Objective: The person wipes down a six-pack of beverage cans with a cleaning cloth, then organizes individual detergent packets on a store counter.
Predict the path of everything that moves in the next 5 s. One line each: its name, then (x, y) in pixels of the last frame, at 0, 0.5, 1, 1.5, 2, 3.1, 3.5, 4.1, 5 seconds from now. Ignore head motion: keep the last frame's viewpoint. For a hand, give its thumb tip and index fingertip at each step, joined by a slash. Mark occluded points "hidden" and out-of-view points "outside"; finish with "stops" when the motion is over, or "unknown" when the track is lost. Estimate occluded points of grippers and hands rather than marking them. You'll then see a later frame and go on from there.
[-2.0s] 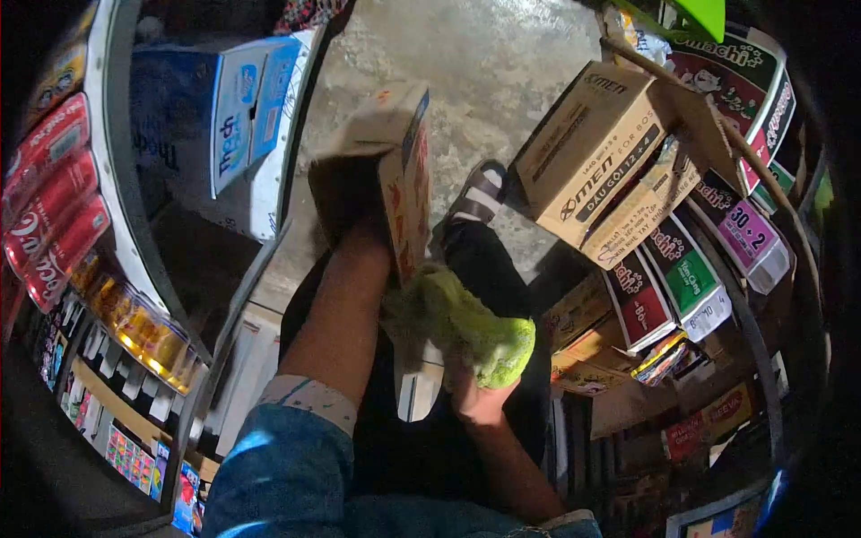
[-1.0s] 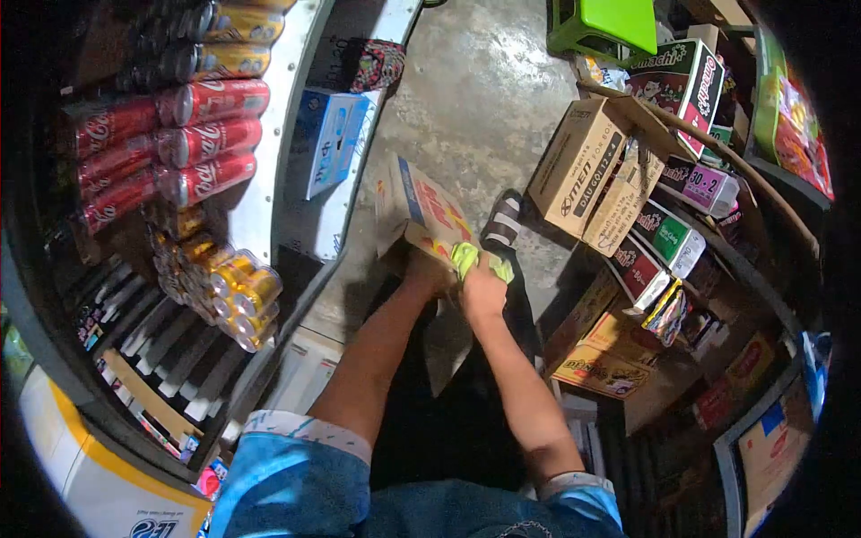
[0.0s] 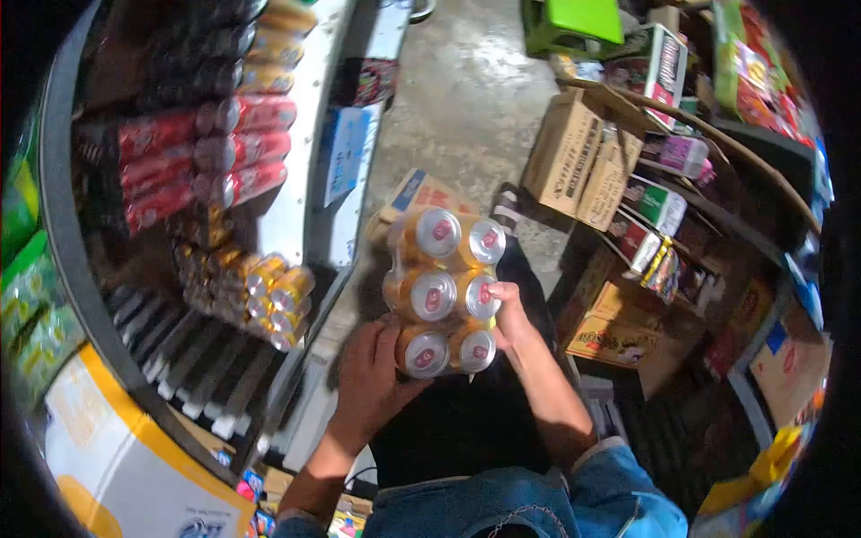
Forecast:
green cleaning cloth: (534, 226) (615, 177) (531, 190) (481, 272) (489, 204) (542, 218) (570, 279) (554, 279) (569, 255)
six-pack of gold cans: (444, 289) (523, 219) (482, 271) (427, 222) (434, 248) (520, 314) (491, 288) (473, 277) (509, 248)
left hand: (434, 383)/(406, 325) (473, 237)/(477, 175) (483, 276)/(465, 224) (411, 247)/(409, 236) (409, 262)/(407, 237) (490, 320)/(494, 278) (458, 291)/(472, 259) (443, 286)/(452, 253) (460, 226)/(463, 196)
right hand: (491, 283)/(456, 272) (601, 202)/(584, 160) (487, 251)/(501, 202) (451, 316)/(453, 277) (467, 267)/(471, 241) (594, 245)/(562, 242) (563, 278)/(544, 265) (536, 322)/(523, 300) (569, 245)/(545, 229)

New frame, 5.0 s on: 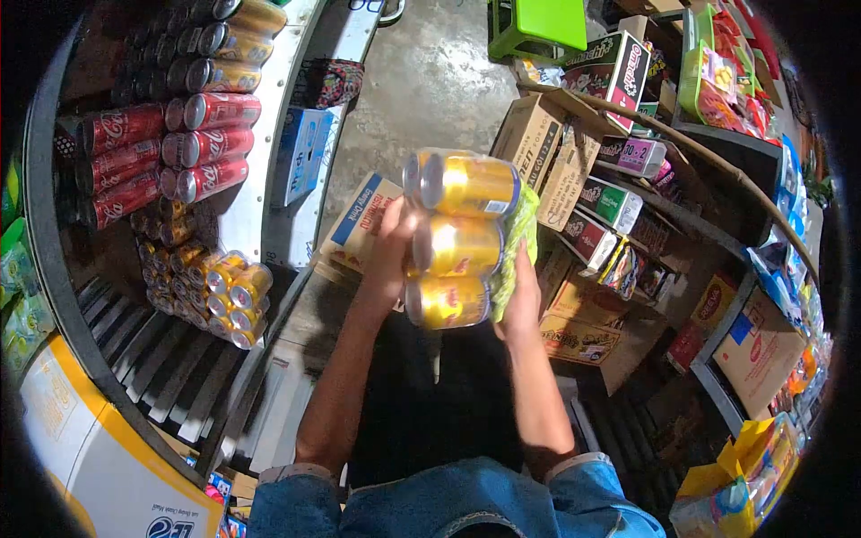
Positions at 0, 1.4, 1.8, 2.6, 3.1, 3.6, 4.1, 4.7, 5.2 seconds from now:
green cleaning cloth: (518, 249) (427, 249) (428, 248) (505, 298) (498, 274) (452, 256) (439, 214) (433, 225) (431, 284)
six-pack of gold cans: (457, 242) (392, 235) (347, 266) (362, 257) (371, 257) (345, 268) (347, 295) (365, 282) (384, 283)
left hand: (408, 219)/(413, 193) (363, 232)/(367, 204) (347, 268)/(367, 244) (356, 295)/(374, 268) (384, 270)/(395, 246) (346, 281)/(360, 253) (331, 288)/(344, 261) (324, 255)/(335, 230) (348, 262)/(374, 252)
right hand: (516, 239)/(494, 225) (406, 280)/(415, 219) (420, 286)/(413, 282) (439, 335)/(467, 301) (448, 315)/(474, 283) (408, 306)/(433, 272) (400, 249)/(410, 228) (421, 230)/(413, 227) (445, 227)/(410, 237)

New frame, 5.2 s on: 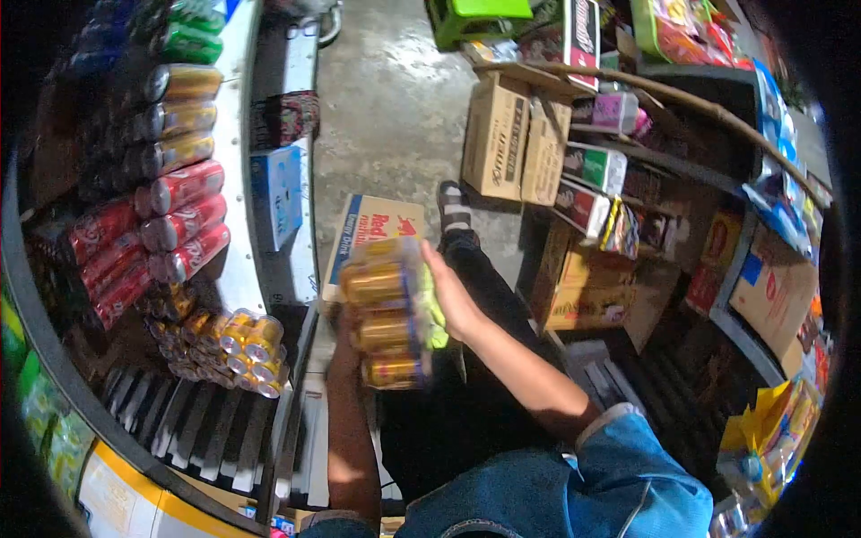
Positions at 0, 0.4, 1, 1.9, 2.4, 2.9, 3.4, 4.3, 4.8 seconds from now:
green cleaning cloth: (430, 303) (445, 298) (379, 304) (383, 292) (444, 290) (507, 265) (483, 300) (274, 303) (367, 318)
six-pack of gold cans: (385, 312) (408, 288) (367, 282) (393, 286) (394, 288) (439, 280) (415, 305) (231, 311) (239, 310)
left hand: (345, 301)/(369, 283) (396, 302)/(385, 285) (357, 278)/(353, 250) (386, 273)/(376, 245) (391, 274)/(382, 248) (428, 319)/(369, 248) (403, 359)/(355, 304) (278, 344)/(229, 326) (346, 331)/(337, 324)
right hand: (429, 245)/(399, 260) (448, 234)/(420, 243) (371, 353)/(373, 335) (379, 311)/(359, 257) (420, 280)/(417, 223) (483, 249)/(463, 238) (433, 240)/(431, 241) (240, 312)/(249, 272) (352, 312)/(353, 300)

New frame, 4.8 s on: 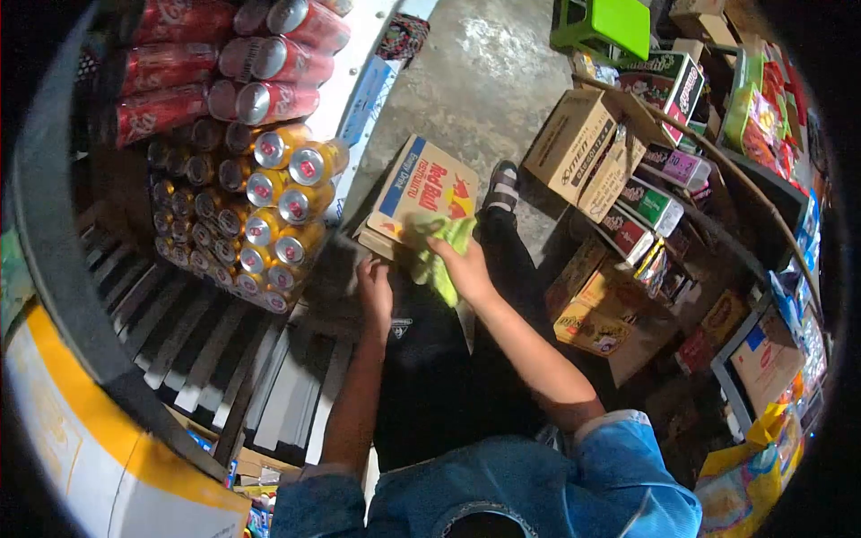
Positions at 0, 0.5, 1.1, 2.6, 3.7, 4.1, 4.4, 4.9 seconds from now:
Red Bull cardboard box: (422, 199) (437, 198) (420, 192) (573, 357) (551, 286) (569, 117) (648, 12) hidden
green cleaning cloth: (441, 253) (458, 312) (473, 342) (574, 361) (666, 264) outside outside outside
left hand: (390, 263)/(379, 253) (410, 227)/(405, 224) (391, 211)/(392, 216) (548, 413)/(521, 406) (520, 293)/(478, 288) (519, 110)/(491, 134) (613, 10)/(587, 27) unknown
right hand: (430, 241)/(430, 229) (447, 305)/(446, 295) (463, 347)/(468, 331) (577, 411)/(597, 391) (774, 295)/(756, 262) outside (641, 48)/(629, 55) unknown

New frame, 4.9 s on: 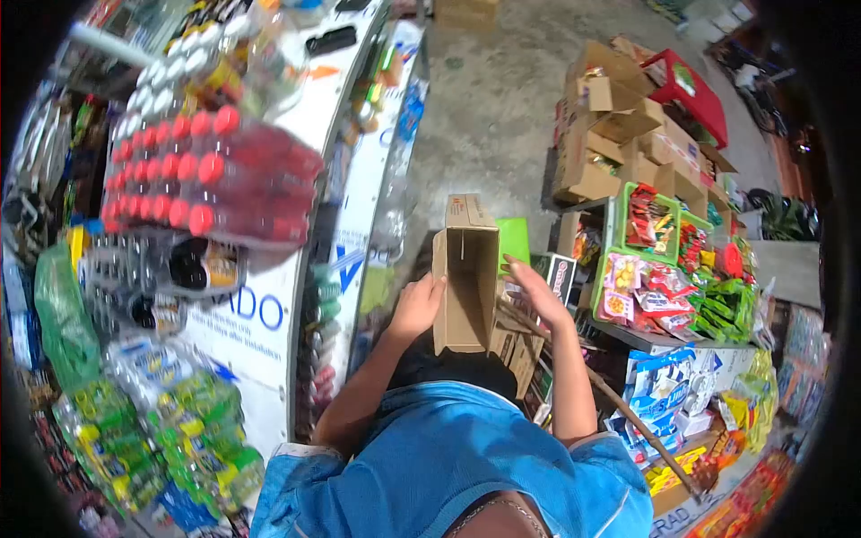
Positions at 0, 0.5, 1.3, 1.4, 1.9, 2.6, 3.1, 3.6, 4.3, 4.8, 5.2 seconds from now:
Red Bull cardboard box: (465, 276) (503, 123) outside outside outside outside outside outside outside stops
left hand: (443, 279)/(434, 286) (468, 138)/(461, 157) outside outside outside outside outside outside outside outside outside
right hand: (516, 267)/(507, 260) (528, 165)/(531, 153) outside/(573, 6) outside outside outside outside outside outside outside outside

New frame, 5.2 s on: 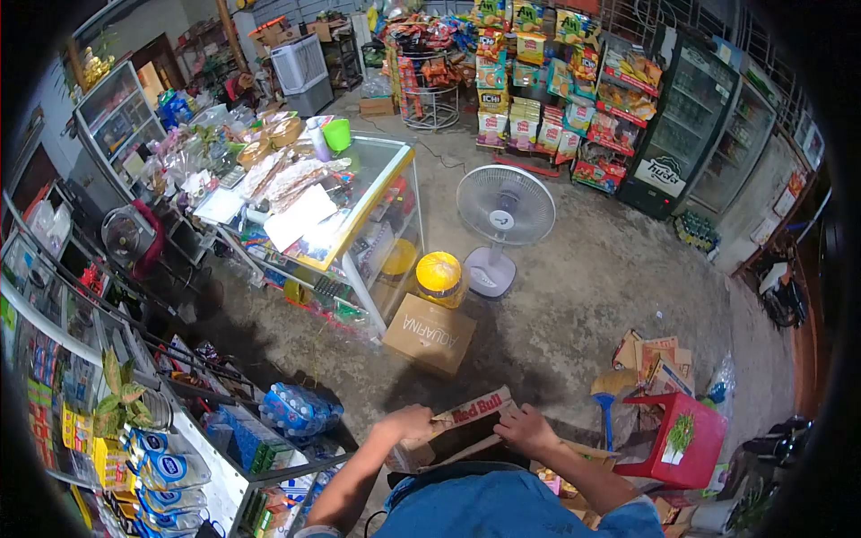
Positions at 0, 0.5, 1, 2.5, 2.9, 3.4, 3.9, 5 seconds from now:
Red Bull cardboard box: (457, 430) (468, 432) (466, 434) (477, 400) (445, 373) (442, 379) (452, 385) (459, 404)
left hand: (452, 424)/(424, 427) (454, 430)/(443, 428) (457, 434)/(446, 424) (460, 399)/(449, 386) (433, 359)/(421, 335) (420, 364)/(419, 342) (436, 391)/(443, 369) (435, 410)/(440, 384)
right hand: (502, 441)/(499, 430) (508, 419)/(524, 413) (513, 424)/(522, 418) (495, 402)/(496, 385) (450, 423)/(452, 391) (436, 413)/(435, 398) (454, 441)/(461, 427) (489, 362)/(486, 332)

